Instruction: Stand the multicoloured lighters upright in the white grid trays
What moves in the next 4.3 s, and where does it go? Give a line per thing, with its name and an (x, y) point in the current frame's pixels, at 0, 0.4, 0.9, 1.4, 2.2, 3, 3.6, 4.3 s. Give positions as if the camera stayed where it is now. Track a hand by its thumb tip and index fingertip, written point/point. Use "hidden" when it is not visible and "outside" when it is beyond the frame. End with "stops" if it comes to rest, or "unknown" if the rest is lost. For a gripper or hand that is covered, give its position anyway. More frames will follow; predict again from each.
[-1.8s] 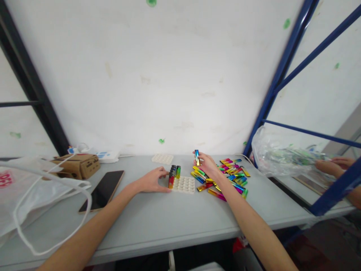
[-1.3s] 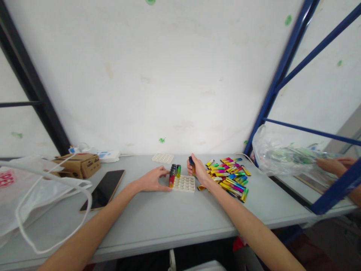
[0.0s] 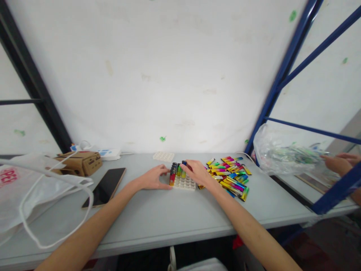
blue and gold lighter: (186, 166) (180, 170) (179, 170) (179, 171) (179, 171) (179, 171) hidden hidden
magenta and gold lighter: hidden hidden hidden hidden (196, 162) (193, 163) (182, 173) (180, 175)
right hand: (181, 166)/(185, 171) (177, 172)/(182, 173) (176, 173)/(183, 175) (200, 166)/(202, 168) (194, 154)/(191, 159) (188, 160)/(191, 168) (180, 173)/(184, 177) (181, 171)/(186, 174)

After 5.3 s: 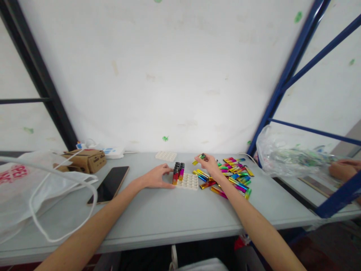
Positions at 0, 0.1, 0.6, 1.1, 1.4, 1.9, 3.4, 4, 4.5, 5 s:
green and gold lighter: (199, 159) (200, 162) (199, 161) (194, 162) (187, 174) (181, 176) (180, 171) stops
silver and gold lighter: hidden hidden hidden hidden hidden hidden (200, 161) (199, 161) (193, 163) (183, 174)
right hand: (196, 157)/(197, 160) (196, 156)/(197, 163) (193, 159)/(198, 168) (189, 161)/(191, 169) (184, 171)/(191, 176) (184, 171)/(190, 175) (196, 156)/(197, 163) (194, 160)/(199, 169) (188, 164)/(191, 171) (180, 176)/(182, 178)

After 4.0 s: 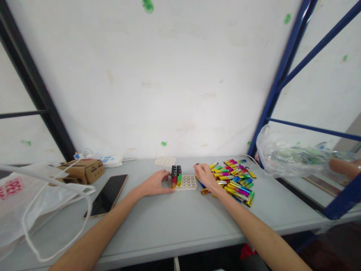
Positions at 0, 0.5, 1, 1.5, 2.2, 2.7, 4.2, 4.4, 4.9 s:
silver and gold lighter: (197, 166) (191, 169) (182, 180) (177, 184) stops
blue and gold lighter: (201, 182) (201, 182) (201, 182) (201, 182) (198, 167) (195, 164) (185, 176) stops
right hand: (193, 164)/(199, 173) (188, 169)/(191, 176) (179, 182)/(182, 184) (198, 169)/(200, 171) (194, 167)/(194, 164) (191, 163)/(192, 170) (183, 176)/(187, 179) (183, 177)/(188, 178) (207, 162)/(209, 163)

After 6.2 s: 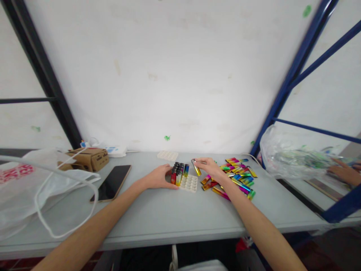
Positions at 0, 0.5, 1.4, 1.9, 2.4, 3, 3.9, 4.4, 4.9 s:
silver and gold lighter: (196, 168) (201, 162) (199, 163) (190, 169) (185, 171) stops
magenta and gold lighter: hidden hidden hidden hidden hidden hidden (201, 161) (194, 165) (203, 162)
right hand: (194, 163)/(193, 162) (199, 154)/(201, 166) (197, 157)/(200, 168) (189, 164)/(190, 165) (185, 170)/(190, 173) (194, 162)/(195, 168) (201, 163)/(202, 161) (195, 158)/(191, 162) (199, 161)/(203, 168)

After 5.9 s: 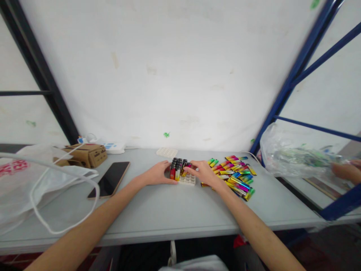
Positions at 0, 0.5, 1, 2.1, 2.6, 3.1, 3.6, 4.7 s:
green and gold lighter: hidden (209, 161) hidden (201, 156) (196, 160) (186, 173) stops
green and gold lighter: hidden (214, 163) (214, 163) (214, 163) (214, 163) (214, 163) (214, 163) (199, 161)

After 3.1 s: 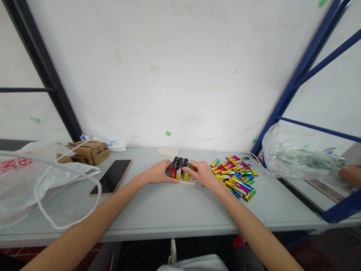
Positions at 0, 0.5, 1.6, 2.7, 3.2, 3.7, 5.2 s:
green and gold lighter: (215, 163) (215, 163) (200, 160) (199, 160) (187, 174) (184, 175) (183, 174)
red and gold lighter: (208, 183) (208, 183) (208, 183) (208, 183) (208, 183) (208, 183) (199, 161)
right hand: (184, 168)/(190, 173) (182, 172)/(191, 176) (196, 160)/(196, 156) (193, 157)/(196, 164) (186, 171)/(194, 175) (187, 171)/(194, 176) (196, 154)/(195, 159)

